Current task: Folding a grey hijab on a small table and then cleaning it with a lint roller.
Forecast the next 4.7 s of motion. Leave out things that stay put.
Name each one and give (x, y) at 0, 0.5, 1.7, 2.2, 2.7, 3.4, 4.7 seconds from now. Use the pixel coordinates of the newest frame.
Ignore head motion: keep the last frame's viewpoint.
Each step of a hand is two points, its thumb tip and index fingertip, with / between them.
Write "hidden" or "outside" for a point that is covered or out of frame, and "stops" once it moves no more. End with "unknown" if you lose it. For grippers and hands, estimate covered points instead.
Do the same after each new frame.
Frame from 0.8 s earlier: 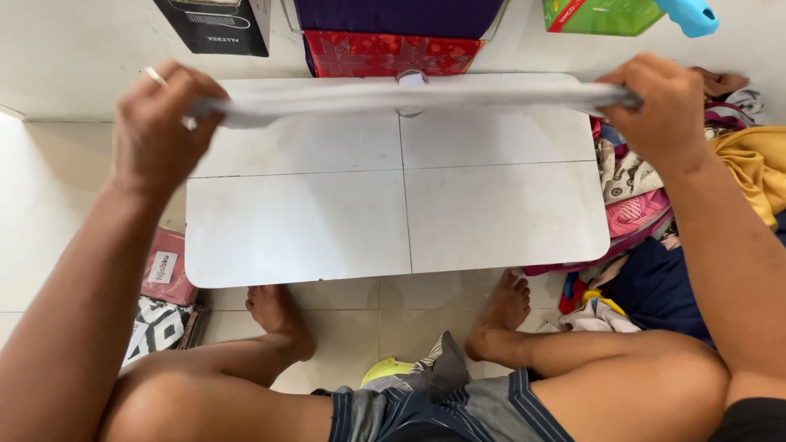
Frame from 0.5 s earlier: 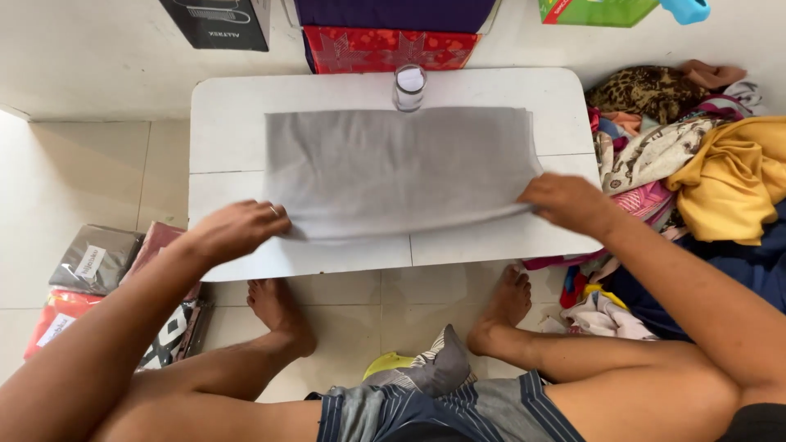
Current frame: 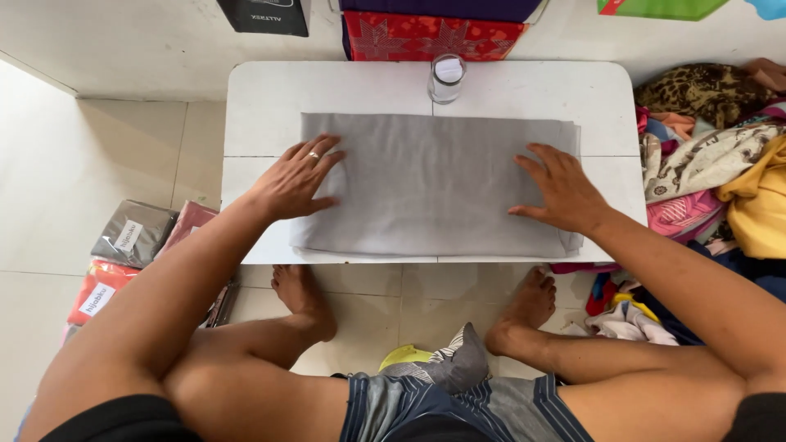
grey hijab: (436, 184) (428, 192) (399, 165) stops
left hand: (332, 202)/(338, 156) (320, 240)/(329, 156) (454, 220)/(461, 202) (552, 234)/(548, 228) (567, 201)/(559, 204) (575, 201)/(567, 205) (564, 241)/(563, 233)
right hand: (513, 210)/(516, 159) (506, 224)/(501, 158) (572, 236)/(573, 228) (576, 238)/(577, 233) (561, 233)/(570, 212) (556, 236)/(553, 230) (586, 215)/(582, 216)

